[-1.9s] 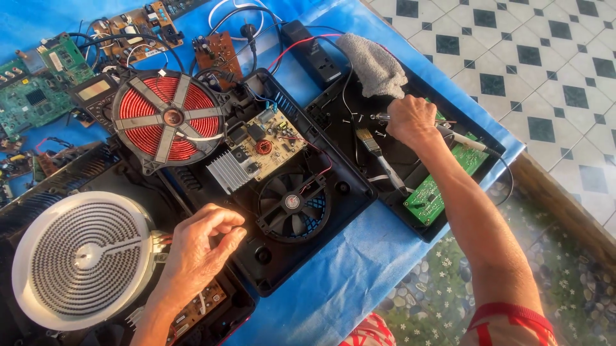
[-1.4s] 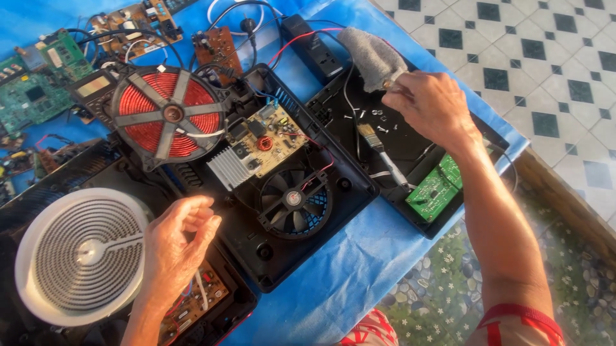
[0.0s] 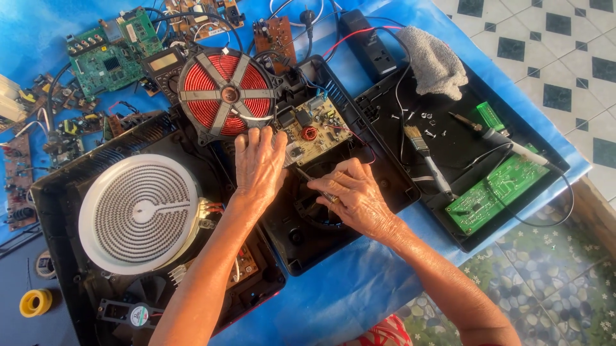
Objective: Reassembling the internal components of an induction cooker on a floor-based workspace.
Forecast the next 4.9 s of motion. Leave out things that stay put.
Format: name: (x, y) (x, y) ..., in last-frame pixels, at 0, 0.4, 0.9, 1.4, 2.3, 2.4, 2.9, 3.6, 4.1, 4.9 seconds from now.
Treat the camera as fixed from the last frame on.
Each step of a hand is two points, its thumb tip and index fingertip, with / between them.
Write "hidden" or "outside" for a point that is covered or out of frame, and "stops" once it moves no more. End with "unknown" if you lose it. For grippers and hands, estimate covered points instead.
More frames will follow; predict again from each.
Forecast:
clear-handled tester screwdriver: (318, 186) (315, 187) (348, 180) (416, 152) (425, 165) (423, 165) (407, 172) (402, 172) (403, 172) (414, 170)
black cooling fan: (314, 200) (314, 200) (314, 200) (314, 200) (314, 200) (314, 200) (314, 200) (314, 200) (314, 200) (373, 180)
circuit board with silver heatsink and green underside: (308, 134) (308, 134) (311, 131) (320, 131) (330, 131) (332, 133) (327, 139) stops
left hand: (279, 168)/(276, 138) (276, 166)/(278, 135) (283, 164)/(280, 134) (290, 161)/(282, 131) (298, 170)/(286, 137) (299, 171)/(289, 137) (296, 180)/(288, 147) (288, 172)/(289, 146) (321, 202)/(312, 184) (328, 198)/(327, 190)
right hand: (315, 197)/(309, 180) (312, 198)/(304, 183) (343, 185)/(339, 172) (420, 157)/(411, 146) (420, 166)/(416, 160) (419, 168)/(414, 161) (412, 175)/(401, 168) (402, 177)/(395, 166) (407, 177)/(397, 168) (424, 175)/(417, 163)

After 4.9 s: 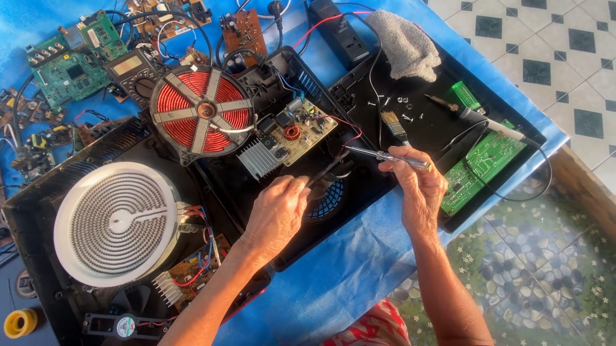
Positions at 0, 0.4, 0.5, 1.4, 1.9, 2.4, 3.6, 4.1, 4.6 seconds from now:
clear-handled tester screwdriver: (389, 157) (402, 151) (410, 149) (362, 167) (356, 163) (363, 160) (371, 99) (352, 53) (262, 80)
black cooling fan: (324, 173) (322, 166) (312, 140) (242, 134) (216, 188) (283, 231) (179, 155) (152, 138) (131, 138)
circuit board with silver heatsink and green underside: (291, 136) (291, 136) (291, 136) (291, 136) (291, 136) (291, 136) (273, 134) (248, 131) (236, 123)
left hand: (307, 192)/(307, 184) (288, 162)/(300, 170) (277, 140)/(292, 148) (220, 159)/(232, 147) (184, 218)/(200, 197) (255, 255)/(272, 243) (155, 196)/(174, 175) (135, 188)/(151, 159) (123, 191)/(132, 159)
right hand: (399, 161)/(392, 150) (419, 157)/(410, 145) (431, 157)/(421, 143) (362, 177)/(356, 165) (353, 173)/(353, 154) (364, 167)/(362, 153) (319, 123)/(310, 119) (294, 94)/(282, 93) (266, 91)/(257, 79)

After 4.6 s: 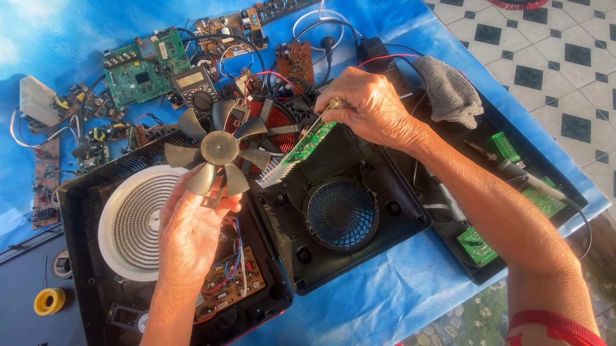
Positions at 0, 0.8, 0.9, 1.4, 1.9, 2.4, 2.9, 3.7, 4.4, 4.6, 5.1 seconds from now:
clear-handled tester screwdriver: (325, 111) (340, 95) (339, 81) (300, 5) (369, 36) (417, 152) (392, 194) (394, 218) (412, 231) (415, 231) (408, 231)
black cooling fan: (219, 148) (223, 142) (218, 132) (167, 80) (230, 30) (327, 39) (301, 82) (360, 99) (382, 94) (382, 92) (359, 100)
circuit board with silver heatsink and green underside: (304, 146) (310, 142) (308, 131) (272, 87) (306, 95) (341, 131) (344, 148) (338, 165) (334, 161) stops
left hand: (199, 191)/(209, 166) (205, 182)/(215, 158) (205, 175)/(211, 152) (166, 117)/(175, 114) (209, 60)/(226, 60) (288, 53)/(299, 50) (283, 103)/(293, 96) (325, 71)/(329, 91) (357, 66)/(350, 85) (356, 62)/(355, 75) (328, 81)/(326, 92)
right hand: (327, 121)/(322, 111) (328, 110)/(326, 106) (322, 97)/(322, 92) (285, 37)/(284, 32) (338, 54)/(341, 56) (385, 126)/(388, 123) (380, 172)/(382, 161) (367, 207)/(357, 196) (379, 222)/(360, 211) (381, 224)/(361, 213) (376, 227)/(355, 216)

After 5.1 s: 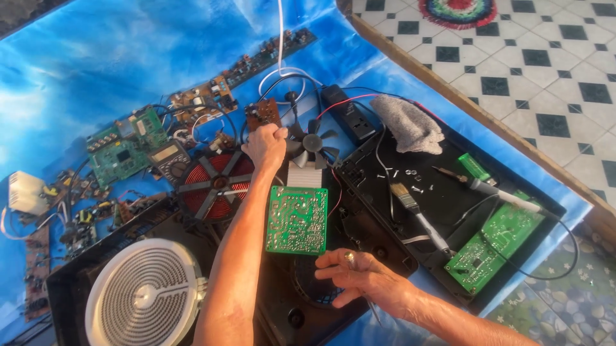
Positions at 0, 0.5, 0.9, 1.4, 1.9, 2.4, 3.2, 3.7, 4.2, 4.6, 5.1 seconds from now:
clear-handled tester screwdriver: (360, 279) (366, 275) (356, 280) (408, 225) (373, 255) (366, 259) (374, 238) stops
black cooling fan: (312, 143) (293, 140) stops
grey cloth rag: (409, 124) (409, 124) (409, 124) (409, 124) (409, 124) (409, 124) (409, 124) (409, 124) (409, 124) (415, 104) (319, 71)
left hand: (282, 130)/(282, 140) (261, 143)/(263, 146) (263, 232)/(256, 226) (266, 255)/(257, 229) outside/(309, 332) outside outside outside/(316, 288) (263, 219)/(265, 188) (284, 154)/(283, 125) (311, 84)/(327, 72)
right hand: (338, 274)/(319, 264) (335, 269)/(320, 258) (323, 278)/(309, 262) (397, 216)/(380, 209) (358, 282)/(358, 255) (346, 284)/(354, 252) (354, 252)/(349, 238) (312, 331)/(297, 289) (310, 275)/(302, 214) (425, 103)/(434, 92) (315, 80)/(334, 49)

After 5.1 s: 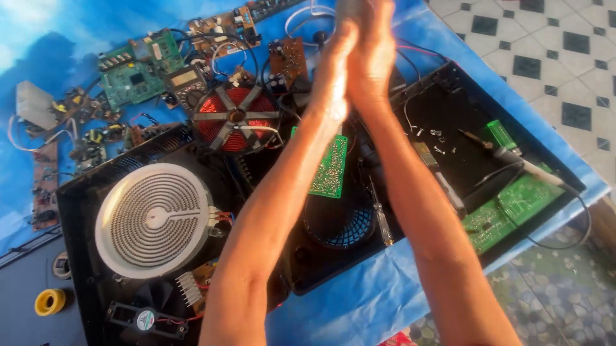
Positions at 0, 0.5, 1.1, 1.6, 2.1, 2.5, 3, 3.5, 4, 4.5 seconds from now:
grey cloth rag: (353, 19) (322, 32) (277, 50) (257, 66) (250, 80) (246, 203) (295, 211) (404, 180) (477, 45) (437, 77)
left hand: (345, 30)/(360, 22) (318, 65)/(319, 51) (260, 24)/(256, 11) (252, 40)/(247, 52) (266, 103)/(241, 56) (196, 146)/(199, 125) (229, 163)/(233, 145) (242, 196)/(250, 180) (266, 232)/(275, 213) (255, 260)/(265, 237)
right hand: (347, 30)/outside (334, 10)/(330, 2) (278, 39)/(279, 27) (254, 44)/(248, 36) (256, 48)/(265, 33) (258, 216)/(248, 189) (288, 218)/(293, 178) (410, 187)/(403, 165) (468, 60)/(487, 27) (441, 75)/(447, 38)

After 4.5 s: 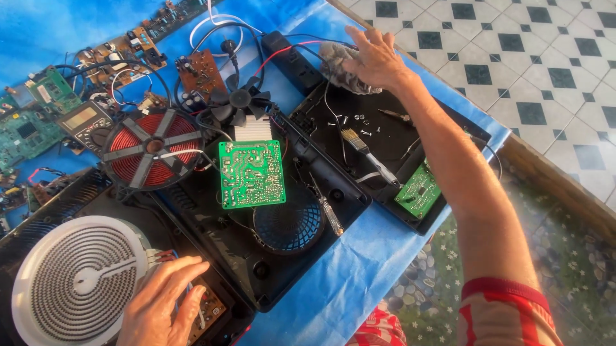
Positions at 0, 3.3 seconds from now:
left hand: (201, 295)/(207, 268) (207, 336)/(204, 326)
right hand: (350, 64)/(348, 29) (284, 27)/(286, 10)

